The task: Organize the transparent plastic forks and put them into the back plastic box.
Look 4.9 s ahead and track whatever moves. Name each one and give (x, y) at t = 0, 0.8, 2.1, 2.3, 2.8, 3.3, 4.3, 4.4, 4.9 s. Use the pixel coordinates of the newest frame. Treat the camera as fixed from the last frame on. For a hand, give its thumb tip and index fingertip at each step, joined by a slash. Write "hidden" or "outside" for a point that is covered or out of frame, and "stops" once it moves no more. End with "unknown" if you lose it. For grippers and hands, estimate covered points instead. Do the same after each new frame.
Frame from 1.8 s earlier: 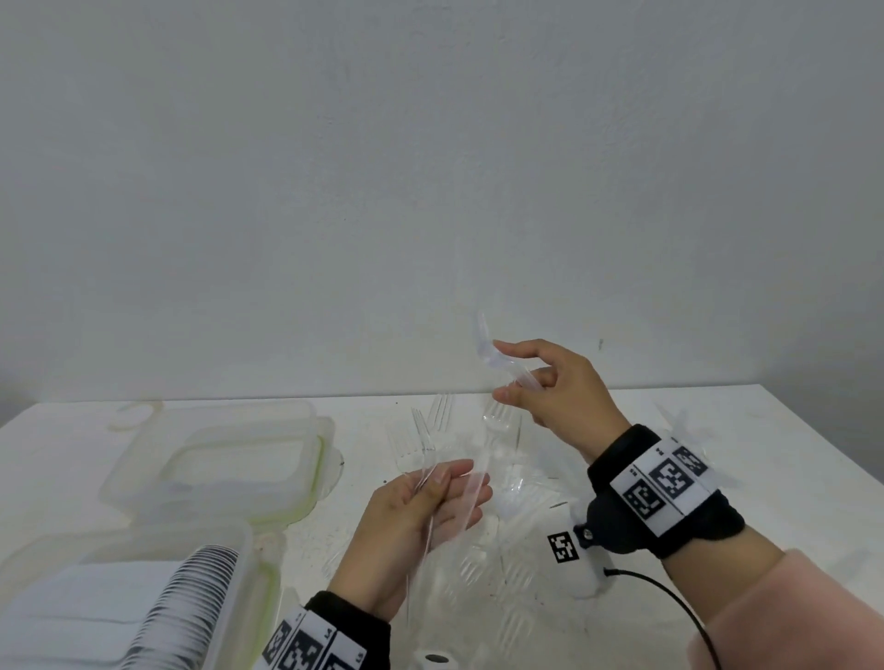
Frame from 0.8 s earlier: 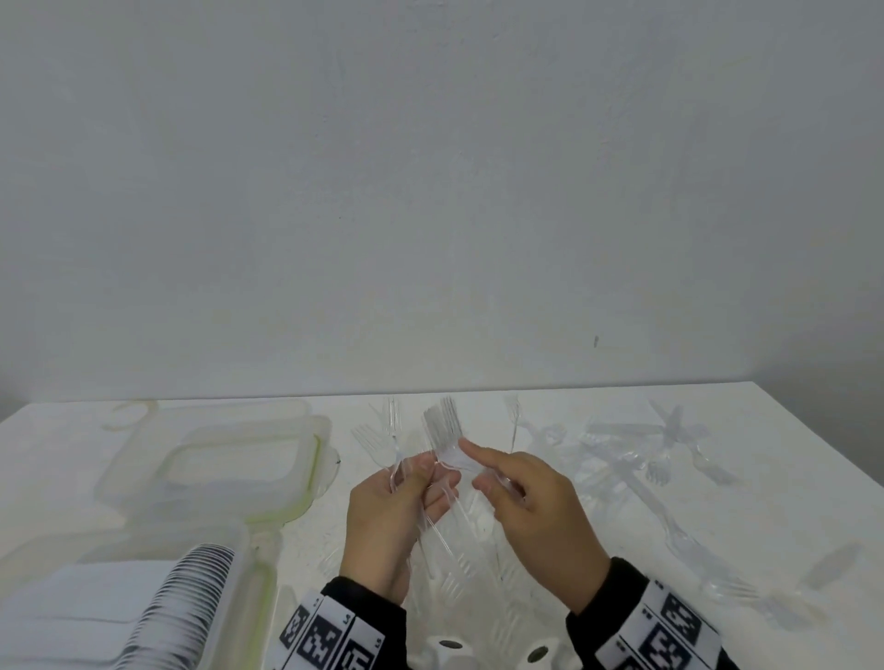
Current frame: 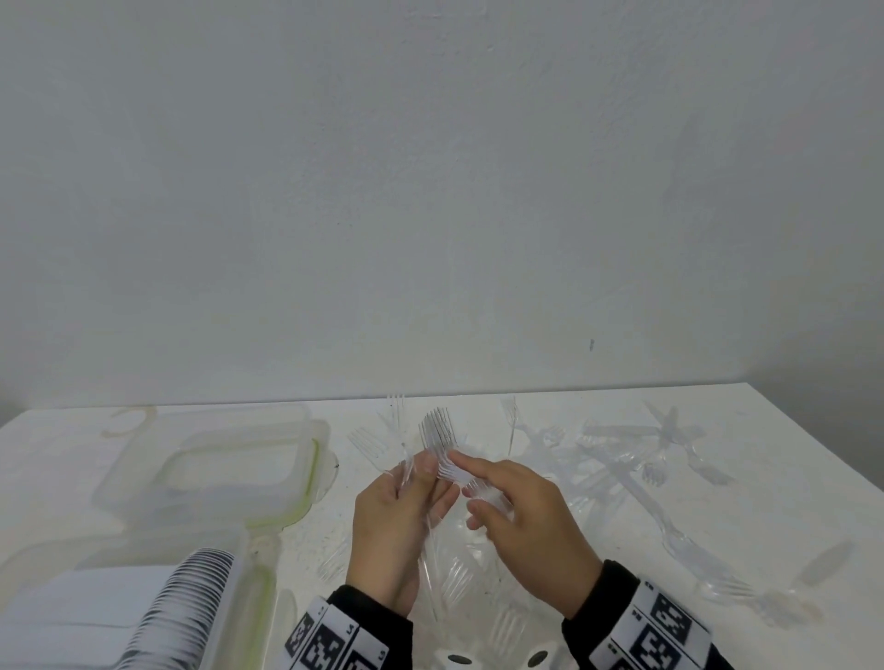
stack of clear plastic forks: (470, 479) (472, 485) (551, 460) (524, 473) (492, 500) (479, 473) (471, 474) (472, 475) (501, 394)
few loose clear plastic forks: (412, 483) (411, 517) (426, 505) (427, 510) (433, 506) (449, 493) (447, 493) (443, 493) (458, 502)
left hand: (431, 452)/(443, 456) (397, 440)/(424, 435) (397, 441)/(421, 438) (401, 442)/(425, 447) (409, 450)/(431, 452) (433, 447)/(471, 450) (428, 439)/(466, 431) (428, 440)/(462, 429) (477, 464)/(505, 469)
right hand: (471, 498)/(445, 452) (458, 522)/(458, 465) (536, 501)/(537, 444) (516, 518)/(505, 464) (498, 538)/(480, 473) (484, 485)/(461, 455) (478, 498)/(452, 447) (486, 499)/(452, 451) (485, 415)/(485, 372)

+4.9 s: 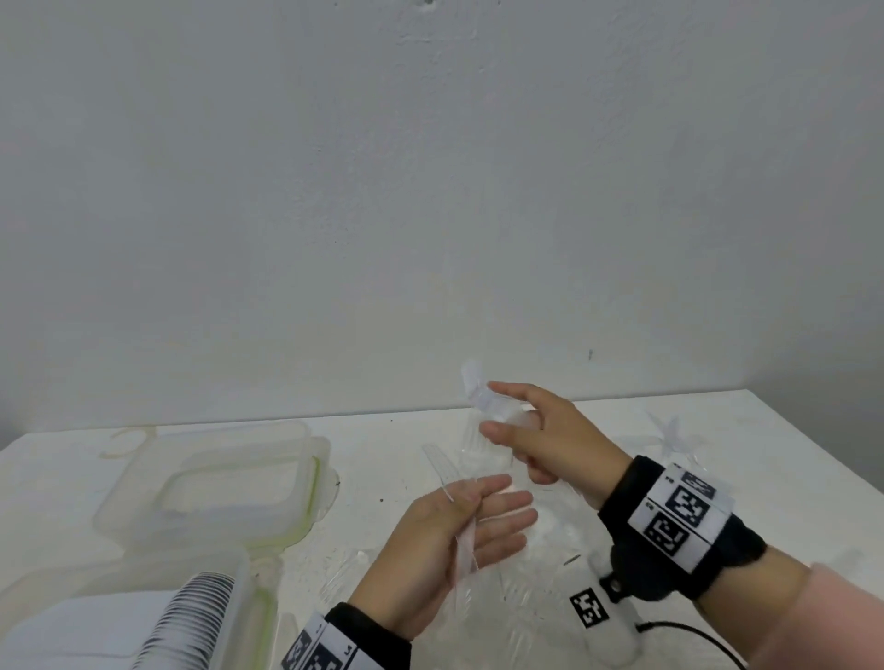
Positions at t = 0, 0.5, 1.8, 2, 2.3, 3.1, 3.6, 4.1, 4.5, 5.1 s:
stack of clear plastic forks: (500, 407) (483, 432) (486, 487) (480, 506) (497, 501) (463, 499) (459, 520) (460, 537) (452, 528) (340, 447)
few loose clear plastic forks: (460, 518) (450, 522) (405, 504) (422, 519) (392, 480) hidden hidden hidden hidden hidden
left hand: (478, 479)/(506, 484) (470, 481)/(495, 486) (415, 463)/(440, 462) (401, 460)/(437, 460) (381, 449)/(393, 442) (396, 454)/(448, 462) (393, 456)/(435, 460) (397, 453)/(426, 461) (371, 454)/(394, 447) (234, 412)/(259, 442)
right hand: (485, 429)/(484, 385) (477, 478)/(465, 414) (471, 517)/(465, 459) (465, 561)/(464, 479) (488, 550)/(484, 478) (460, 512)/(443, 476) (443, 543)/(423, 490) (450, 570)/(426, 484) (478, 566)/(450, 503) (395, 456)/(365, 431)

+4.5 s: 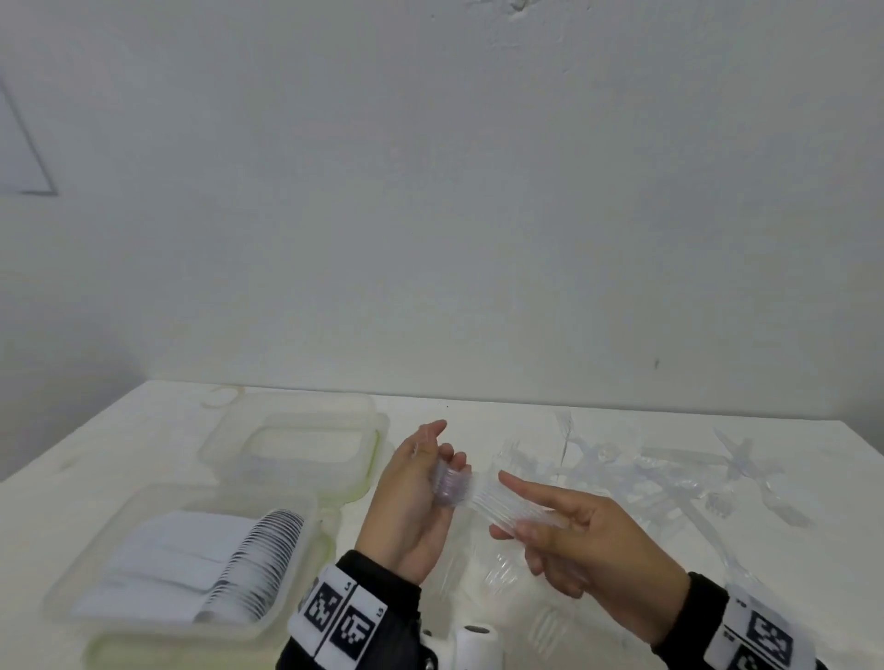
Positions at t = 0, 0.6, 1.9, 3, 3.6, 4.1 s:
stack of clear plastic forks: (495, 503) (399, 416) (292, 411) (289, 450) stops
left hand: (425, 427)/(447, 424) (314, 373)/(332, 401) (250, 426)/(269, 409) (249, 459)/(262, 444) (230, 431)/(271, 447) (240, 433)/(269, 446)
right hand: (517, 537)/(495, 479) (447, 429)/(423, 403) (325, 411)/(317, 406) (331, 436)/(320, 433) (321, 437)/(310, 438) (307, 436)/(309, 437)

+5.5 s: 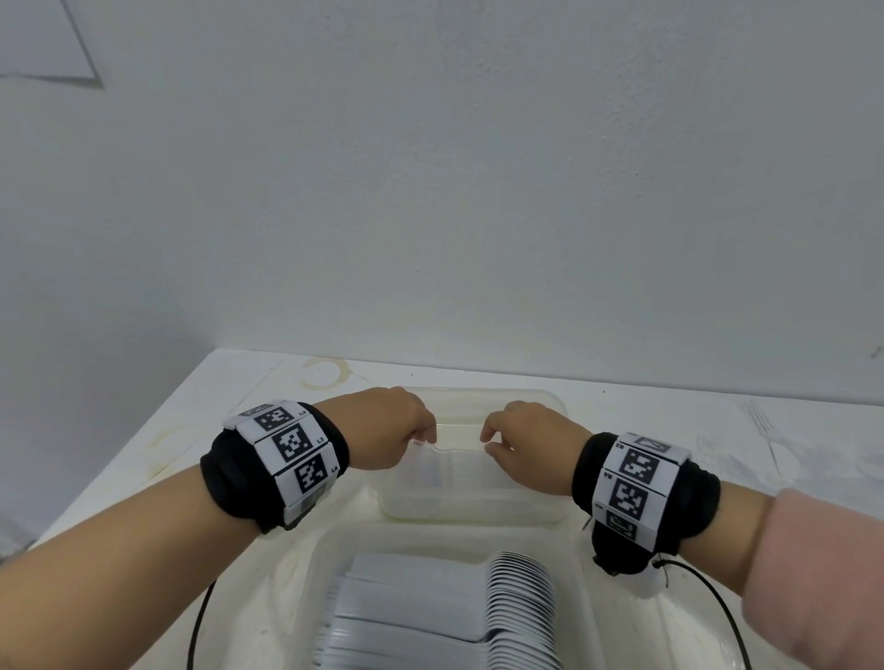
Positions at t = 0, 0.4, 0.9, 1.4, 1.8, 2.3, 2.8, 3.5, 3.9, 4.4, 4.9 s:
fanned bunch of clear plastic forks: hidden hidden hidden hidden hidden hidden (684, 526) (676, 521) (764, 532) (752, 533) (735, 523)
small bunch of clear plastic forks: hidden hidden hidden hidden hidden hidden hidden (748, 512) outside outside outside
left hand: (402, 422)/(436, 435) (405, 425)/(435, 439) (416, 400)/(446, 404) (610, 514)/(599, 489) (819, 599)/(783, 541) (695, 565)/(653, 516) (670, 546)/(688, 546) (677, 522)/(674, 541) (788, 532)/(761, 541) (774, 543)/(746, 555) (734, 513)/(749, 546)
right hand: (486, 438)/(481, 435) (493, 439)/(483, 444) (511, 401)/(494, 390) (852, 561)/(857, 565) outside outside (823, 516)/(778, 499) (768, 474)/(760, 478) outside outside outside

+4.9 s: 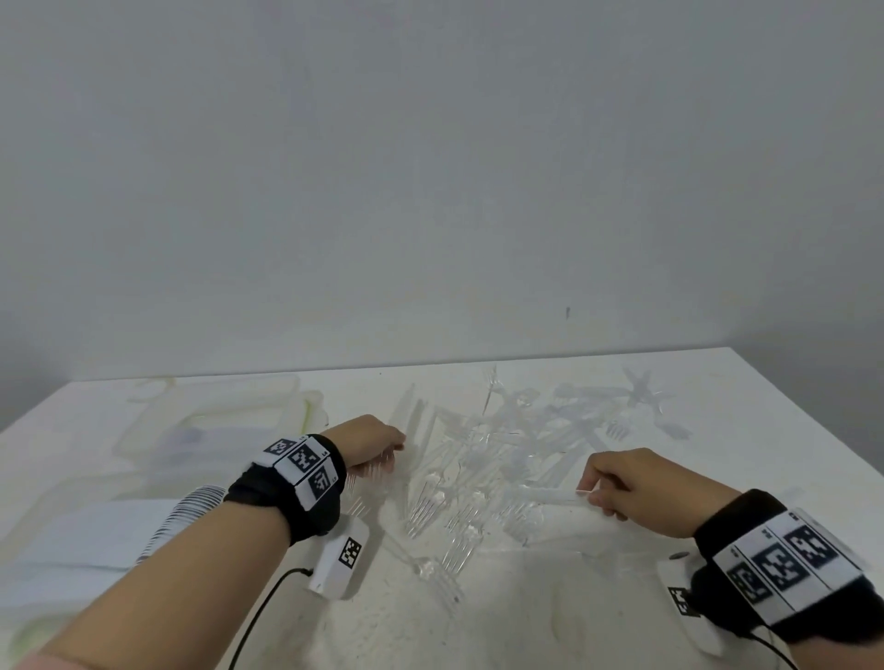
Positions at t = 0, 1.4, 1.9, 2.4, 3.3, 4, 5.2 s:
fanned bunch of clear plastic forks: (392, 445) (497, 467) (505, 433) (467, 402) (439, 412) (444, 417) (398, 419)
small bunch of clear plastic forks: (552, 495) (664, 503) (643, 451) (602, 445) (582, 443) (600, 391) (501, 393)
left hand: (399, 439)/(396, 459) (538, 477)/(513, 466) (519, 439)/(517, 446) (489, 406)/(496, 399) (463, 416)/(473, 407) (467, 417)/(473, 414) (419, 407)/(423, 410)
right hand: (588, 492)/(583, 498) (713, 505)/(703, 509) (678, 445)/(669, 450) (590, 449)/(619, 450) (581, 465)/(579, 473) (604, 414)/(616, 415) (499, 410)/(519, 395)

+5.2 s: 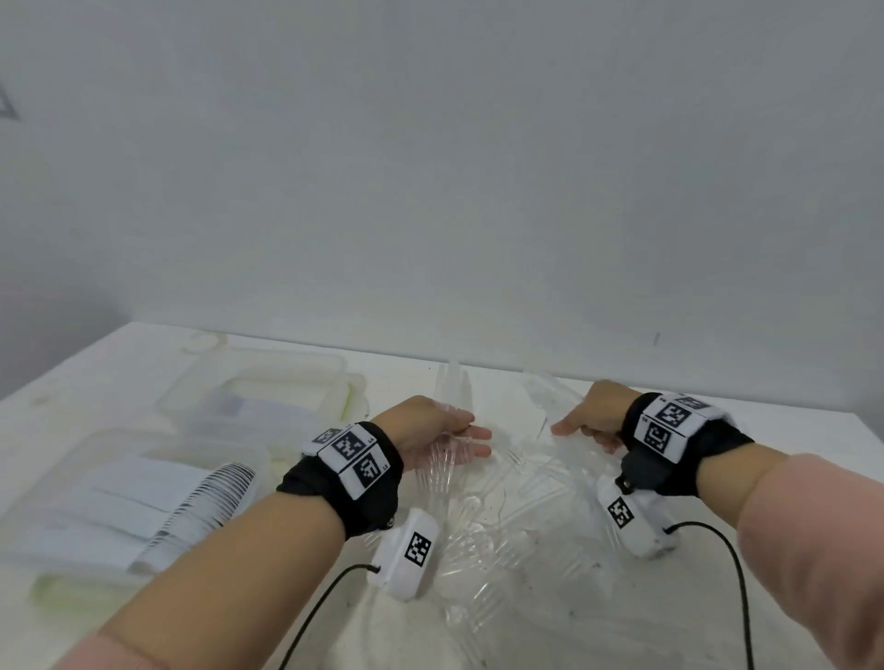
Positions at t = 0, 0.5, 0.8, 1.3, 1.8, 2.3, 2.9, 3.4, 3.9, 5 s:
fanned bunch of clear plastic forks: (445, 431) (449, 434) (462, 463) (457, 491) (446, 495) (435, 519) (408, 475) (389, 451) (400, 432) (411, 463)
small bunch of clear plastic forks: (564, 421) (570, 406) (558, 390) (580, 399) (579, 457) (585, 521) (552, 531) (532, 520) (551, 493) (554, 455)
left hand: (470, 422)/(473, 426) (476, 417)/(480, 419) (492, 436)/(498, 442) (495, 505)/(498, 492) (475, 540)/(485, 537) (475, 512)/(484, 531) (445, 467)/(468, 451) (422, 435)/(442, 429) (425, 419)/(453, 417) (438, 441)/(461, 445)
right hand: (558, 439)/(587, 429) (537, 413)/(580, 392) (515, 390)/(545, 398) (539, 392)/(557, 403) (555, 493)/(581, 506) (553, 571)/(562, 567) (505, 545)/(510, 552) (471, 522)/(477, 512) (504, 482)/(506, 494) (498, 448)/(495, 447)

